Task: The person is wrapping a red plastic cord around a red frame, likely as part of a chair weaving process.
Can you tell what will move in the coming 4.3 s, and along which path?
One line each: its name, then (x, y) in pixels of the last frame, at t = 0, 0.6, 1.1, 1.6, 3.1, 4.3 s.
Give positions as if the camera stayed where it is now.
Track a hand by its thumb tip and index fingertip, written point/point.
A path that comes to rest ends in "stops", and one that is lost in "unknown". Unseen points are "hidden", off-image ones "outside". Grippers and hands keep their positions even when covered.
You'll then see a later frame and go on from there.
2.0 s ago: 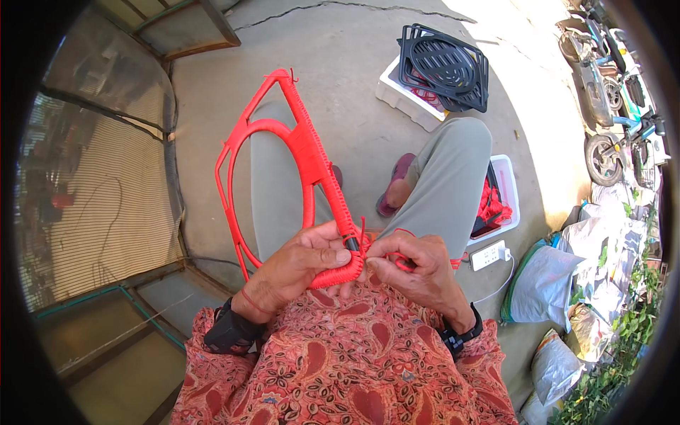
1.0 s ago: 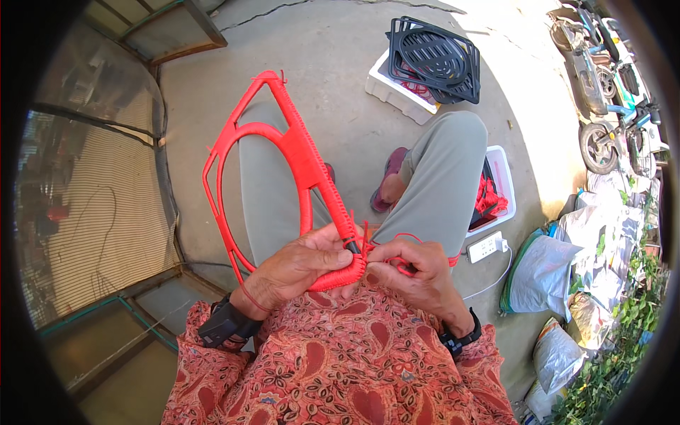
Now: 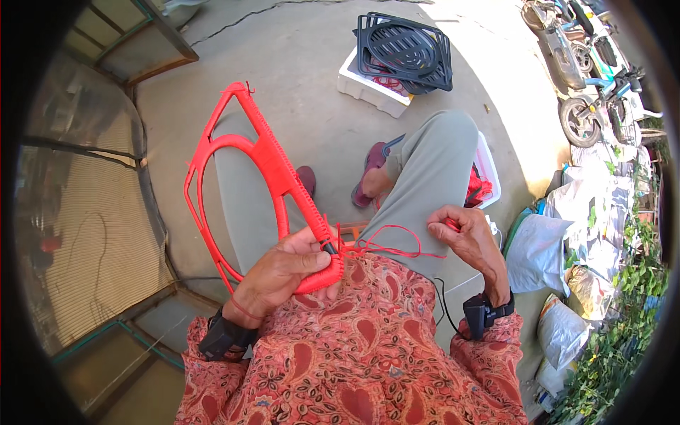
red cord-wrapped frame: (272, 168) (274, 164) (276, 166) (278, 166) (285, 165) (300, 169)
red plastic cord: (391, 244) (393, 249) (409, 219) (413, 212) (418, 215) (374, 238)
left hand: (331, 256)/(343, 241) (325, 251)/(340, 232) (332, 255)/(343, 242) (336, 253)/(346, 241) (341, 240)/(353, 240) (353, 260)/(359, 258)
right hand: (434, 234)/(432, 223) (422, 264)/(421, 255) (470, 213)/(470, 214) (481, 189)/(482, 192) (496, 191)/(495, 199) (352, 241)/(363, 239)

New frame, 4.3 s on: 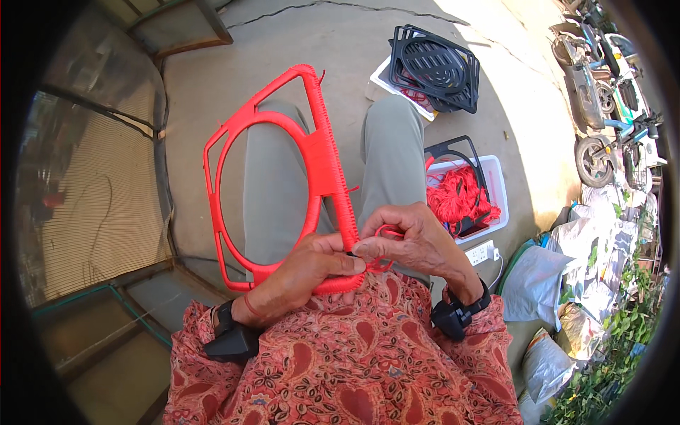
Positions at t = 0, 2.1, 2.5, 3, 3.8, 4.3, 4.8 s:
red cord-wrapped frame: (322, 164) (322, 149) (316, 148) (311, 147) stops
red plastic cord: (385, 240) (368, 262) (359, 265) (354, 267) (359, 268) (353, 271) (375, 252)
left hand: (361, 259)/(367, 258) (345, 255)/(354, 250) (334, 257)/(344, 250) (324, 260)/(341, 253) (333, 259)/(342, 253) (323, 263)/(338, 256) (324, 263)/(341, 258)
right hand: (363, 240)/(373, 240) (381, 272)/(378, 260) (366, 280)/(364, 268) (360, 292)/(365, 286) (370, 266)/(368, 251) (372, 269)/(371, 261) (412, 235)/(415, 233)

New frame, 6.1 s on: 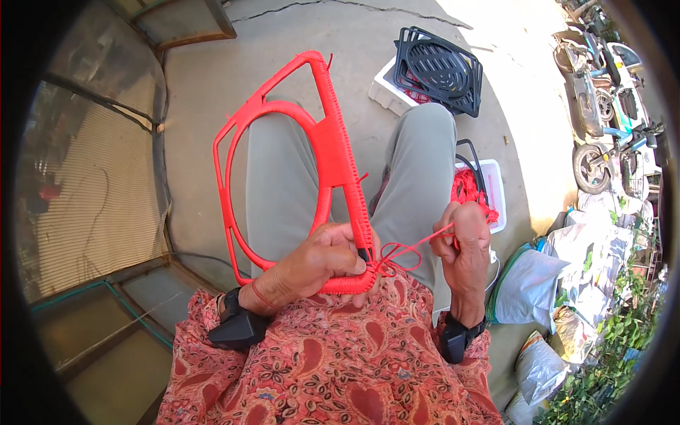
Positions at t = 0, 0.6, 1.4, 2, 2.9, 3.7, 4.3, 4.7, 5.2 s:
red cord-wrapped frame: (333, 154) (303, 148) (299, 151) (314, 155) (326, 159) (331, 163) stops
red plastic cord: (408, 250) (384, 253) (374, 248) (389, 247) (403, 266) (406, 266) (403, 258) stops
left hand: (362, 270)/(378, 253) (325, 278)/(342, 258) (319, 284)/(336, 266) (356, 276)/(361, 252) (365, 256)/(375, 248) (371, 258)/(375, 249) (372, 252)/(381, 249) (366, 251)/(376, 255) (368, 250)/(374, 252)
right hand: (464, 216)/(457, 229) (446, 197)/(423, 215) (433, 198)/(411, 216) (449, 192)/(433, 215) (465, 241)/(451, 262) (462, 255)/(449, 269) (451, 235)/(445, 254) (434, 228)/(436, 244) (431, 217)/(432, 232)

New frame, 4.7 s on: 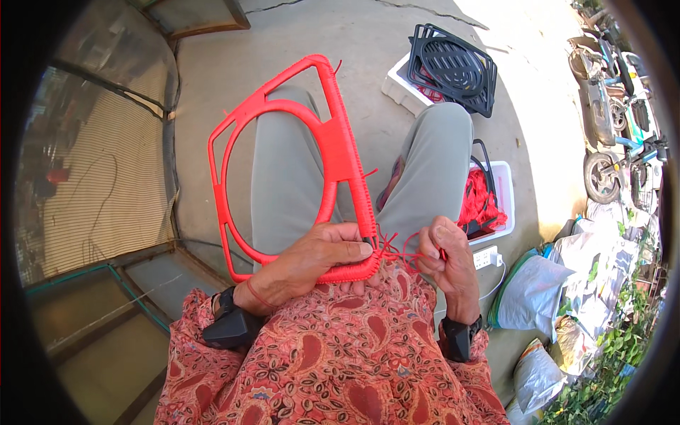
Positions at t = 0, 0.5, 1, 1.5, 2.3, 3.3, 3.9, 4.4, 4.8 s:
red cord-wrapped frame: (338, 151) (340, 152) (343, 136) (349, 145) (352, 156) (367, 167) (379, 179) (367, 162) (356, 153)
red plastic cord: (406, 253) (408, 252) (430, 247) (403, 248) (392, 264) (389, 268) (392, 271) (393, 271) (391, 262)
left hand: (370, 245)/(380, 250) (372, 245)/(378, 247) (376, 232)/(377, 238) (374, 238)/(377, 242) (352, 258)/(357, 251) (349, 268)/(356, 266) (347, 275)/(355, 275) (361, 263)/(370, 259) (370, 252)/(381, 256)
right hand: (441, 226)/(442, 242) (438, 215)/(439, 230) (447, 205)/(444, 209) (392, 231)/(390, 236) (375, 254)/(379, 258) (374, 268)/(380, 271) (371, 281)/(379, 283) (388, 263)/(382, 264) (398, 268)/(392, 256)

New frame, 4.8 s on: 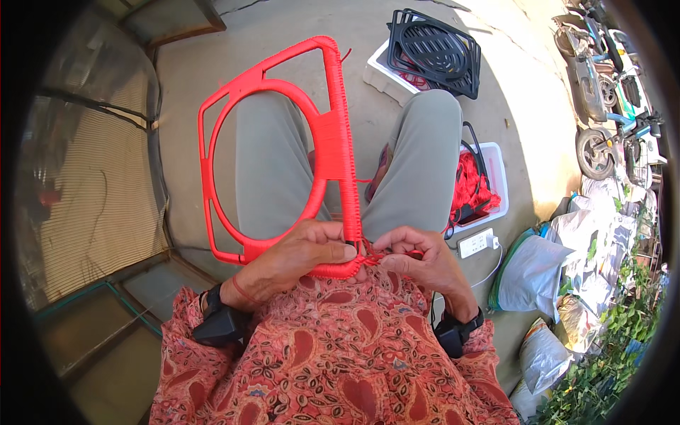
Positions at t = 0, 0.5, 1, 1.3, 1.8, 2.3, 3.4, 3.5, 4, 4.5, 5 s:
red cord-wrapped frame: (333, 147) (323, 144) (315, 146) (308, 141) (297, 144) (322, 141) (321, 133) (325, 133) (332, 137) stops
red plastic cord: (378, 256) (378, 257) (380, 252) (378, 262) (370, 269) (396, 241) (395, 237) (395, 233) (380, 232) (372, 225) (369, 238)
left hand: (355, 248)/(367, 250) (353, 248)/(362, 254) (344, 264)/(356, 261) (337, 268)/(353, 259) (330, 266)/(343, 269) (349, 242)/(364, 238) (355, 232)/(373, 231) (356, 231)/(374, 229) (362, 234)/(370, 220) (350, 224)/(350, 216) (356, 251)/(358, 245)
right hand: (386, 261)/(379, 249) (386, 263)/(382, 257) (410, 241)/(406, 241) (416, 260)/(413, 258) (412, 268)/(408, 265) (419, 160)/(420, 148) (413, 190)/(419, 185) (406, 187)/(408, 185) (377, 215)/(375, 211) (355, 216)/(352, 210) (366, 218)/(375, 213)

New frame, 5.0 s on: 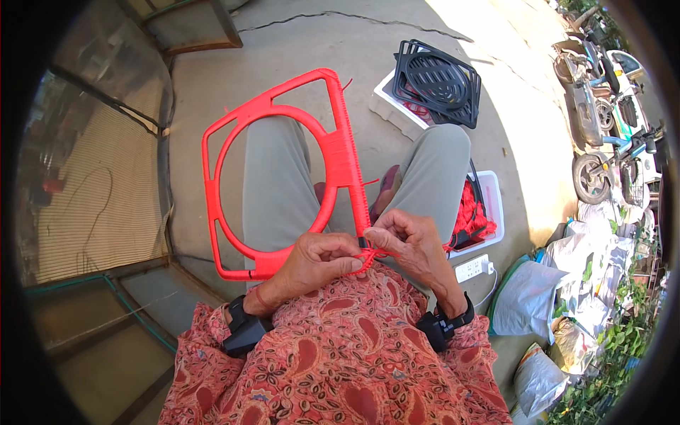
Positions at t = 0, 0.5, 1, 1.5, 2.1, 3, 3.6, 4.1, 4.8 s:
red plastic cord: (372, 255) (370, 260) (374, 255) (373, 242) (374, 234) (376, 225) (377, 228) (403, 200) (393, 253)
left hand: (359, 266)/(361, 261) (362, 269)/(365, 264) (359, 265)/(362, 262) (346, 241)/(349, 243) (336, 230)/(339, 230) (343, 237)/(343, 238) (343, 238)/(344, 238) (338, 241)/(344, 235) (348, 254)/(358, 242)
right hand: (370, 236)/(378, 232) (373, 235)/(384, 236) (379, 233)/(381, 235) (398, 251)/(395, 249) (393, 255)/(389, 246) (396, 232)/(399, 227) (395, 239)/(392, 223) (418, 210)/(410, 216) (365, 245)/(363, 251)

